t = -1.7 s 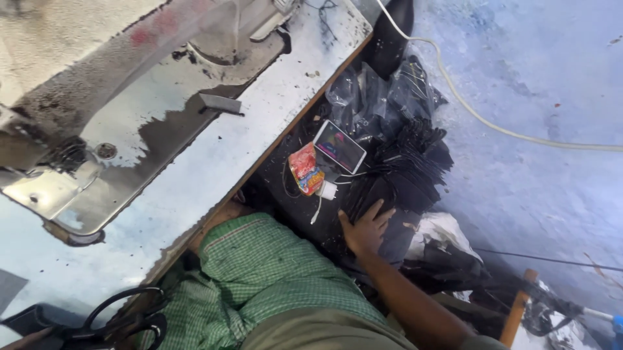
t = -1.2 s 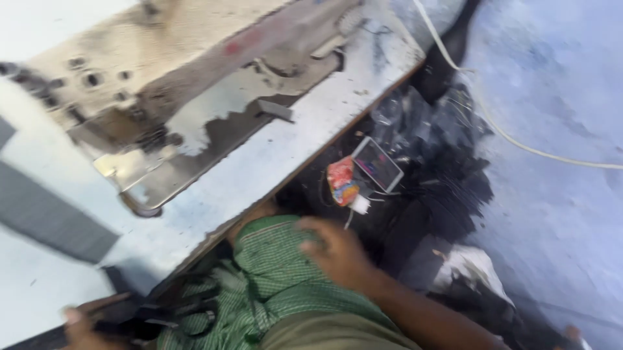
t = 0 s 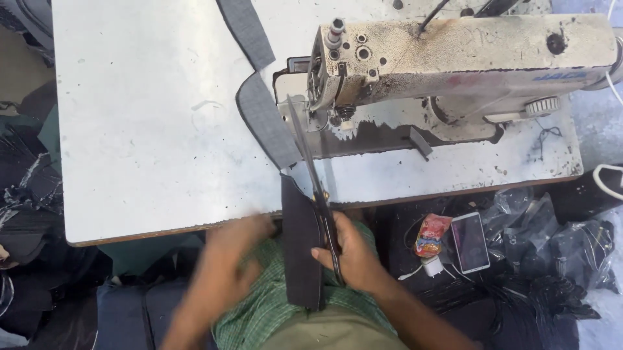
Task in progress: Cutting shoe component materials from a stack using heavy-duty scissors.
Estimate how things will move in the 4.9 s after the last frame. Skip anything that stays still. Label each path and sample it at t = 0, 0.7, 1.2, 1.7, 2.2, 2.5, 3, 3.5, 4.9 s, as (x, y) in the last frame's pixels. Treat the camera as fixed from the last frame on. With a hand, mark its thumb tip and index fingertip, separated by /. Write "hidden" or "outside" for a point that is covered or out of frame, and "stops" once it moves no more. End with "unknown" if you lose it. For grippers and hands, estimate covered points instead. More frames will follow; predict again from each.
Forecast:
large black scissors: (319, 197) (356, 169) (328, 216) (341, 257) (325, 238) (315, 210) (423, 155) (321, 186) (329, 246)
curved black and grey fabric piece: (302, 243) (321, 175) (328, 172) (328, 172) (328, 172) (328, 172) hidden hidden hidden
curved black and grey fabric piece: (268, 122) (226, 193) (247, 215) (257, 221) (259, 231) (286, 248) (334, 185) (335, 177) (321, 174)
curved black and grey fabric piece: (245, 31) (222, 107) (214, 126) (214, 126) (214, 126) (248, 131) (240, 180) (239, 177) (252, 222)
curved black and grey fabric piece: hidden (218, 25) (213, 53) (213, 53) (213, 53) (227, 57) (227, 102) (225, 95) (225, 95)
curved black and grey fabric piece: hidden hidden hidden hidden hidden hidden (208, 42) hidden (203, 61)
left hand: (256, 260)/(274, 225) (283, 187)/(275, 201) (267, 217)/(255, 218) (258, 215)/(256, 221) (259, 231)/(259, 228) (281, 261)/(281, 251) (297, 209)/(285, 215) (288, 191)/(276, 199) (252, 227)/(251, 228)
right hand: (311, 253)/(315, 218) (364, 205)/(377, 181) (339, 254)/(328, 248) (363, 299)/(352, 274) (340, 281)/(340, 260) (310, 261)/(317, 229) (383, 185)/(408, 172) (332, 203)/(347, 181) (341, 288)/(338, 266)

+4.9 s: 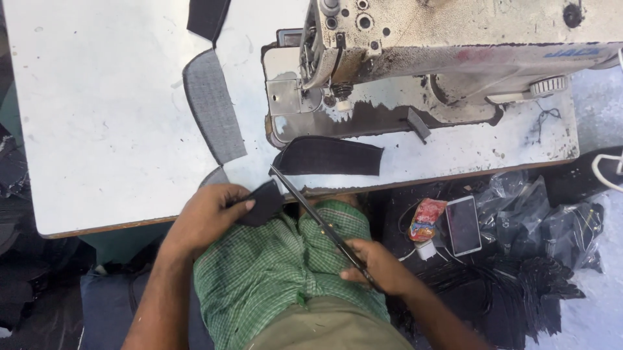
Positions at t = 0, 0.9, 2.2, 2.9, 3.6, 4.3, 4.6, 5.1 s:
large black scissors: (329, 231) (422, 135) (332, 237) (313, 191) (368, 170) (299, 159) (338, 247) (321, 214)
curved black and grey fabric piece: (253, 202) (333, 159) (330, 152) (330, 152) hidden hidden hidden hidden
curved black and grey fabric piece: (214, 107) (229, 145) (251, 199) (277, 223) (323, 152) (331, 152) stops
curved black and grey fabric piece: (207, 17) (225, 45) (210, 96) (240, 98) (241, 145) (243, 185) (245, 189) (238, 180)
curved black and grey fabric piece: hidden hidden (198, 10) (207, 5) (206, 66) (205, 89) stops
curved black and grey fabric piece: hidden hidden hidden hidden outside (186, 7) stops
left hand: (252, 207)/(251, 208) (288, 174)/(273, 182) (249, 194)/(246, 198) (273, 247)/(275, 228) (277, 166)/(267, 173) (256, 199)/(250, 190) (255, 201)/(250, 191) (245, 237)/(260, 223)
right hand: (339, 276)/(336, 253) (381, 162)/(411, 151) (352, 283)/(345, 257) (306, 242)/(315, 207) (353, 182)/(380, 168) (316, 198)/(325, 167) (361, 288)/(349, 265) (324, 265)/(325, 236)

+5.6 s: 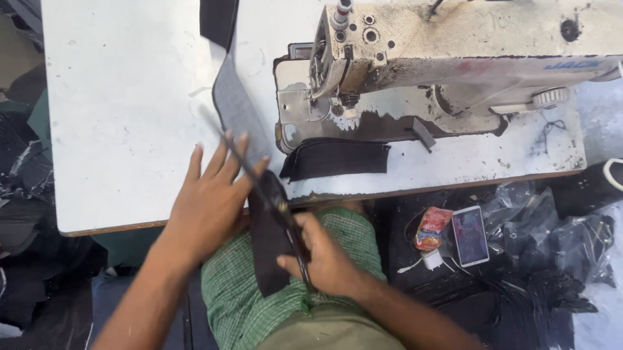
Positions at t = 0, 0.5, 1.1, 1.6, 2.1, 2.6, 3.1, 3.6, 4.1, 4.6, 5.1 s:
large black scissors: (277, 206) (391, 147) (292, 147) (328, 209) (327, 231) (359, 200) (397, 159) (321, 196) (342, 245) (338, 233) (307, 207)
curved black and grey fabric piece: (270, 241) (338, 168) (340, 158) (332, 158) (332, 158) (332, 158) hidden hidden hidden hidden hidden
curved black and grey fabric piece: (238, 112) (241, 169) (231, 168) (255, 208) (258, 214) (291, 233) (336, 162) stops
curved black and grey fabric piece: (218, 21) (227, 73) (233, 80) (223, 131) (223, 131) (235, 138) (276, 206) (270, 196) (266, 197) (261, 199) (269, 223)
curved black and grey fabric piece: hidden (220, 3) (225, 4) (212, 36) (212, 36) (221, 42) (243, 111) (240, 107) (240, 107) (240, 107) (235, 111)
left hand: (247, 214)/(255, 169) (297, 201)/(288, 208) (280, 191)/(263, 195) (252, 210)/(253, 209) (249, 218)/(249, 216) (248, 229)/(248, 218) (285, 182)/(281, 181) (277, 189)/(268, 173) (269, 202)/(260, 175) (255, 214)/(253, 197) (260, 278)/(268, 264)
right hand: (284, 261)/(288, 225) (401, 180)/(416, 156) (314, 173)/(325, 149) (336, 253)/(336, 218) (339, 274)/(338, 249) (336, 250)/(350, 215) (378, 174)/(408, 162) (330, 239)/(323, 229) (365, 290)/(348, 268) (351, 282)/(347, 261) (302, 258)/(305, 224)

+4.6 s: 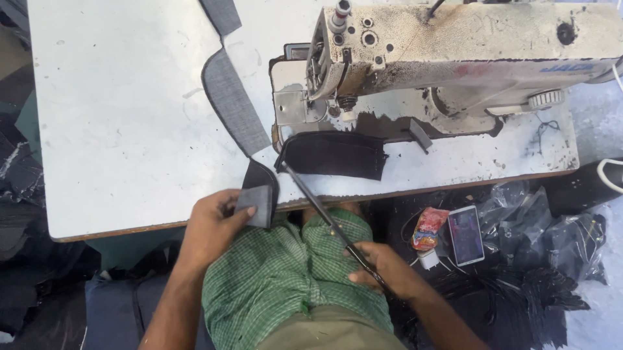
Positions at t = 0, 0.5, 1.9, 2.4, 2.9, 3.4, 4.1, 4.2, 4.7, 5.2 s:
large black scissors: (336, 229) (304, 204) (331, 197) (333, 209) (324, 223) (282, 197) (402, 152) (386, 139) (300, 143) (295, 133)
curved black and grey fabric piece: (258, 196) (266, 221) (336, 154) (333, 155) (333, 155) (333, 155) hidden hidden hidden hidden
curved black and grey fabric piece: (235, 103) (230, 107) (238, 156) (260, 193) (259, 194) (275, 235) (336, 160) (330, 154) (335, 153) (320, 154)
curved black and grey fabric piece: (221, 16) (212, 14) (222, 93) (222, 93) (222, 93) (230, 103) (231, 152) (227, 141) (227, 142) (239, 198)
curved black and grey fabric piece: hidden hidden outside outside outside (247, 19) (239, 64) (227, 52) (221, 38) (205, 102)
curved black and grey fabric piece: hidden hidden hidden hidden hidden hidden outside outside outside (206, 9)
left hand: (252, 212)/(249, 195) (257, 276)/(266, 261) (284, 156)/(276, 167) (255, 193)/(251, 188) (250, 199)/(246, 193) (262, 247)/(262, 238) (285, 183)/(274, 195) (287, 166)/(275, 175) (281, 166)/(269, 173) (242, 206)/(232, 206)
right hand: (348, 279)/(344, 257) (300, 255)/(302, 221) (338, 244)/(333, 229) (348, 257)/(336, 243) (340, 268)/(334, 252) (290, 256)/(295, 213) (374, 174)/(401, 160) (370, 161)/(396, 149) (323, 165)/(333, 140) (312, 164)/(327, 137)

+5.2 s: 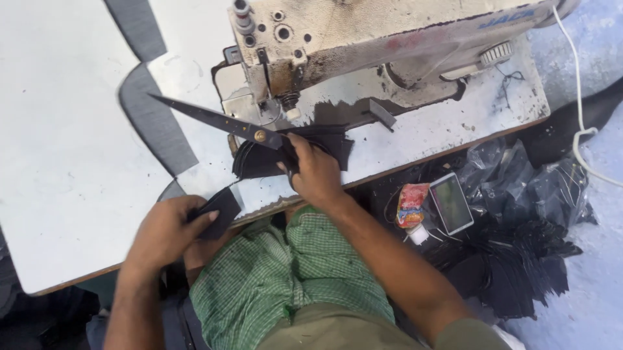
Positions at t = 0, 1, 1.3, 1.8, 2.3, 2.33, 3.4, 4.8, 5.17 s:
large black scissors: (259, 136) (278, 193) (337, 187) (373, 142) (303, 198) (303, 197) (310, 222) (237, 141) (279, 168)
curved black and grey fabric piece: (212, 212) (246, 231) (269, 234) (298, 154) (298, 152) (298, 152) (298, 152) hidden hidden
curved black and grey fabric piece: (158, 122) (181, 119) (182, 148) (193, 156) (185, 160) (181, 163) (203, 225) (282, 150) (282, 155)
curved black and grey fabric piece: (136, 27) (153, 35) (149, 49) (167, 65) (164, 70) (164, 70) (164, 70) (169, 173) (215, 202)
curved black and grey fabric piece: hidden hidden hidden outside (112, 14) (112, 14) (112, 14) (139, 77) (165, 109)
curved black and grey fabric piece: hidden hidden hidden hidden hidden hidden hidden (132, 2) (148, 26)
left hand: (217, 219)/(209, 221) (244, 237)/(243, 232) (230, 238)/(229, 225) (252, 162)/(245, 178) (250, 171)/(238, 188) (247, 180)/(233, 193) (213, 225)/(215, 223) (209, 198)/(205, 204) (216, 195)/(214, 195)
right hand: (282, 164)/(291, 134) (287, 248)/(289, 210) (317, 239)/(326, 201) (347, 171)/(369, 154) (318, 233)/(311, 227) (319, 233)/(311, 229) (327, 266)/(324, 243) (260, 162)/(264, 133) (292, 219)/(292, 180)

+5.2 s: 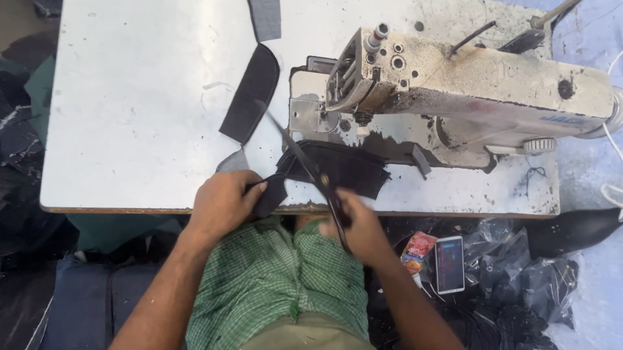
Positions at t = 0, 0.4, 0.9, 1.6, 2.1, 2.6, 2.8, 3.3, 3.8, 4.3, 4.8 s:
large black scissors: (322, 182) (325, 248) (328, 236) (379, 232) (431, 227) (407, 183) (335, 183) (326, 196) (330, 254) (322, 242) (262, 188)
curved black and grey fabric piece: (258, 192) (265, 196) (259, 210) (318, 208) (329, 252) (346, 171) (351, 173) (343, 173) stops
curved black and grey fabric piece: (250, 93) (250, 93) (250, 93) (319, 109) (240, 183) (265, 151) (263, 149) (263, 178) (263, 180) (254, 175) (262, 230)
curved black and grey fabric piece: (265, 19) (265, 19) (265, 19) (309, 32) (257, 93) (261, 78) (261, 83) (261, 83) (261, 83) (261, 83) (258, 109)
curved black and grey fabric piece: hidden hidden hidden hidden (286, 14) (276, 2) (273, 10) (273, 10) (273, 10) (273, 10) (274, 19)
left hand: (263, 186)/(257, 186) (265, 189)/(260, 190) (259, 220)/(256, 218) (281, 241)/(310, 192) (267, 260)/(252, 259) (305, 164)/(289, 174) (304, 167)/(289, 174) (276, 193)/(269, 183) (269, 190)/(261, 184) (252, 211)/(261, 200) (222, 261)/(243, 223)
right hand: (320, 231)/(329, 196) (338, 297)/(329, 269) (322, 282)/(327, 254) (342, 283)/(357, 248) (380, 261)/(403, 238) (381, 199)/(409, 191) (337, 220)/(351, 197) (332, 234)/(321, 228) (346, 302)/(334, 275) (325, 291)/(326, 268) (260, 246)/(267, 218)

